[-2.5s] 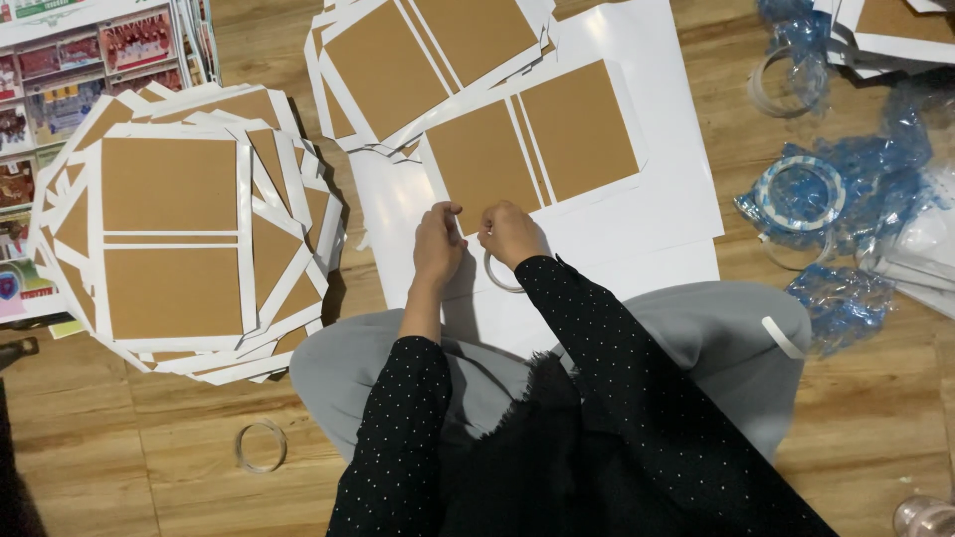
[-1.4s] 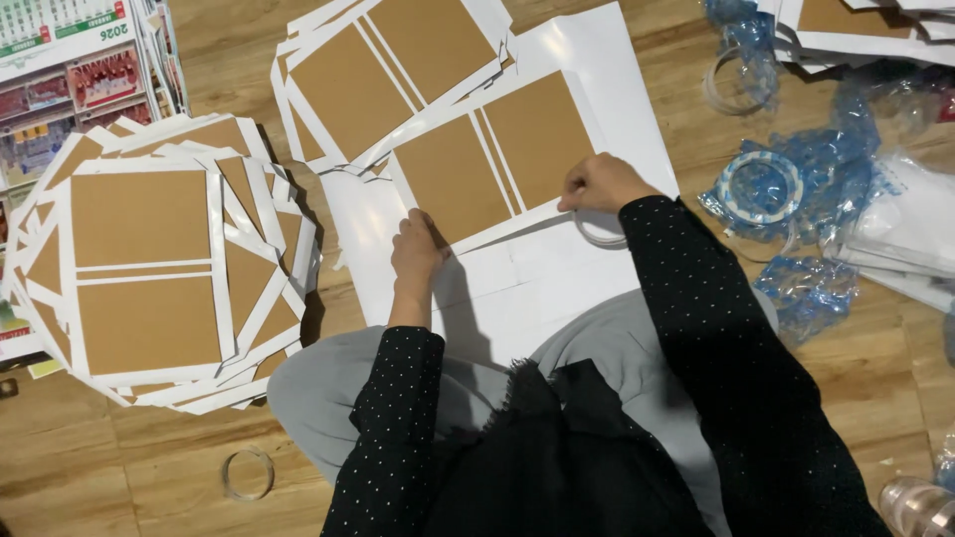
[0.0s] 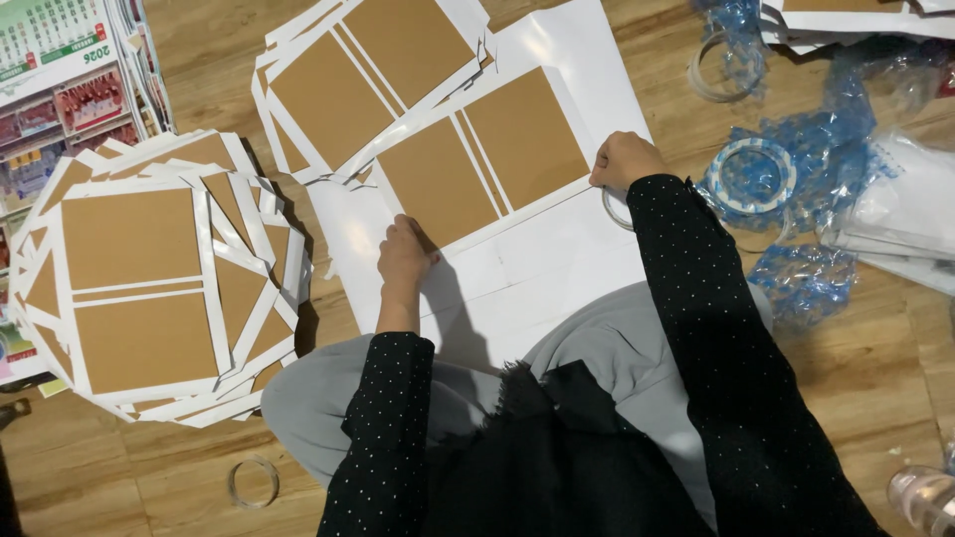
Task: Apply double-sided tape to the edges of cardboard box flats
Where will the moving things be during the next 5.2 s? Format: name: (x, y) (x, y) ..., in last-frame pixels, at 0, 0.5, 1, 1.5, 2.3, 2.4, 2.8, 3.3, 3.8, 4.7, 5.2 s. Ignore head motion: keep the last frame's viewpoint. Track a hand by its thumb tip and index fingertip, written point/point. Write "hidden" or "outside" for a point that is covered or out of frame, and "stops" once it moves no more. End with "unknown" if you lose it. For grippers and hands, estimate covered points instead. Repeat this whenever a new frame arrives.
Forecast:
brown and white cardboard box flat: (482, 164) (481, 162) (478, 164) (478, 164) (478, 164) (478, 164) (478, 164) (478, 164) (482, 191) stops
white double-sided tape roll: (624, 204) (621, 204) (616, 196) (618, 202) (612, 216) (609, 218) (597, 237) (591, 240) (594, 246) (552, 286) (538, 369)
left hand: (435, 259)/(412, 232) (434, 258)/(412, 231) (421, 243)/(408, 214) (520, 273)/(495, 233) (559, 226)/(575, 192) (558, 224)/(573, 191) (557, 220)/(562, 197) (539, 244)/(529, 200) (420, 243)/(401, 236) (542, 277)/(542, 278) (541, 337)/(539, 347)
right hand: (595, 179)/(599, 177) (596, 179)/(597, 179) (601, 170)/(600, 169) (600, 178)/(600, 182) (595, 183)/(592, 187) (590, 183)/(589, 188) (583, 183)/(600, 193) (592, 186)/(614, 171) (585, 194)/(598, 186) (575, 245)/(557, 244) (561, 252)/(518, 250)

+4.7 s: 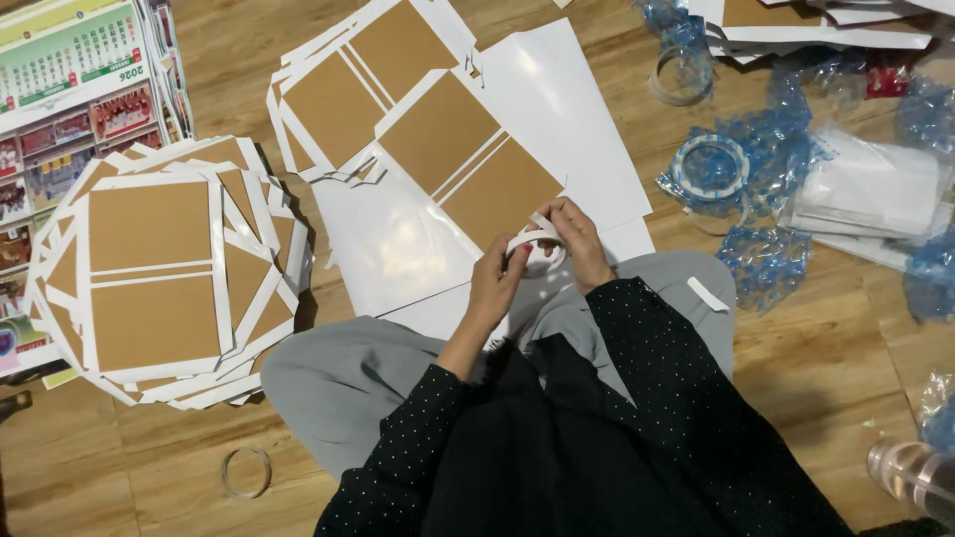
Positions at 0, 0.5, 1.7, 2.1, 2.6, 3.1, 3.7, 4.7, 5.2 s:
white double-sided tape roll: (536, 254) (524, 333) (560, 257) (536, 259) (533, 260) (533, 260) (551, 229) (577, 205) (581, 213)
left hand: (526, 245)/(527, 250) (527, 301)/(525, 313) (492, 261)/(491, 245) (465, 254)/(465, 246) (466, 255)/(469, 252) (481, 254)/(470, 251) (476, 254)/(467, 233) stops
right hand: (554, 212)/(539, 216) (541, 216)/(504, 223) (522, 244)/(530, 240) (496, 246)/(503, 245) (496, 243)/(501, 242) (498, 242)/(501, 242) (514, 226)/(528, 216) (558, 199)/(560, 194) (557, 197)/(559, 196)

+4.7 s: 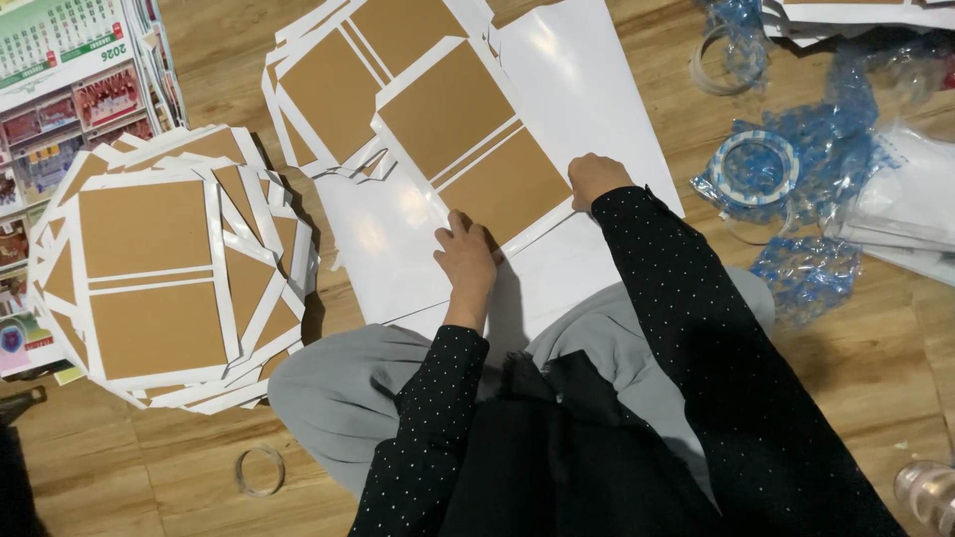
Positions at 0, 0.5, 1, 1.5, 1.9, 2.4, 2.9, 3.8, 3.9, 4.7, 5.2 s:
brown and white cardboard box flat: (476, 154) (475, 152) (474, 154) (470, 153) (470, 153) (470, 153) (469, 157) (347, 175) (232, 198) (136, 292) (136, 292)
white double-sided tape roll: (600, 206) (604, 215) (603, 214) (594, 220) (590, 236) (587, 246) (575, 266) (570, 297) (568, 295) (603, 276) (577, 247)
left hand: (493, 260)/(476, 234) (493, 259)/(477, 235) (489, 263)/(477, 236) (545, 244)/(562, 214) (545, 251)/(561, 211) (540, 254)/(560, 213) (418, 198)/(390, 188) (261, 218)/(241, 188) (141, 252)/(118, 224) (437, 215)/(440, 198) (406, 124)/(383, 86)
right hand: (580, 198)/(581, 192) (578, 197)/(581, 195) (581, 197)/(583, 194) (582, 193)/(580, 191) (575, 196)/(580, 198) (603, 182)/(602, 192) (551, 203)/(569, 214) (532, 264)/(551, 256) (531, 261)/(551, 251) (581, 202)/(586, 212) (585, 172)/(565, 171)

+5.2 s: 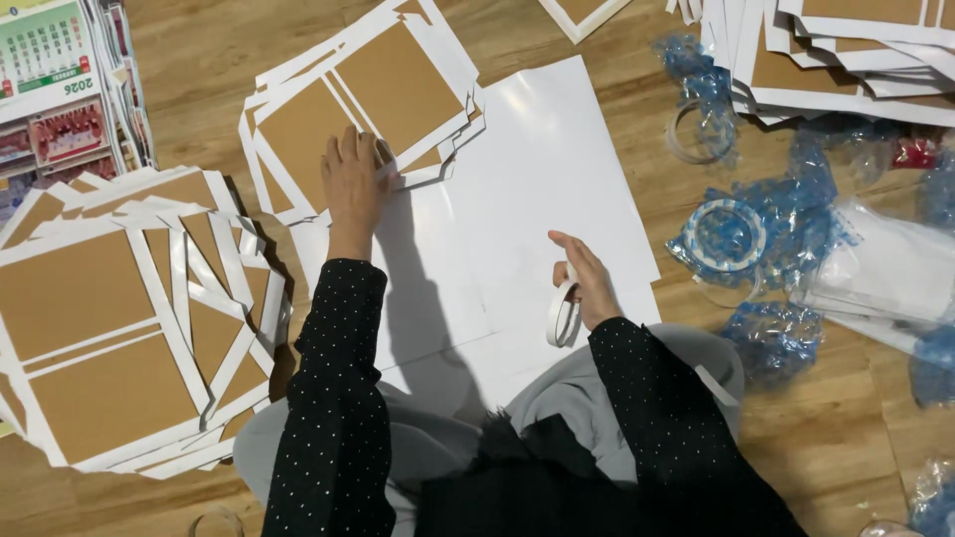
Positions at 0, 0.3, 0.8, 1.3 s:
white double-sided tape roll: (563, 312) (554, 306) (561, 294) (538, 349)
brown and white cardboard box flat: (360, 109) (358, 110) (458, 233) (469, 266)
left hand: (392, 174)/(369, 138) (384, 174)/(379, 165) (484, 290)/(492, 287) (515, 334)/(510, 338)
right hand: (573, 240)/(552, 234) (564, 237)/(543, 235) (584, 264)/(577, 245) (524, 331)/(525, 327)

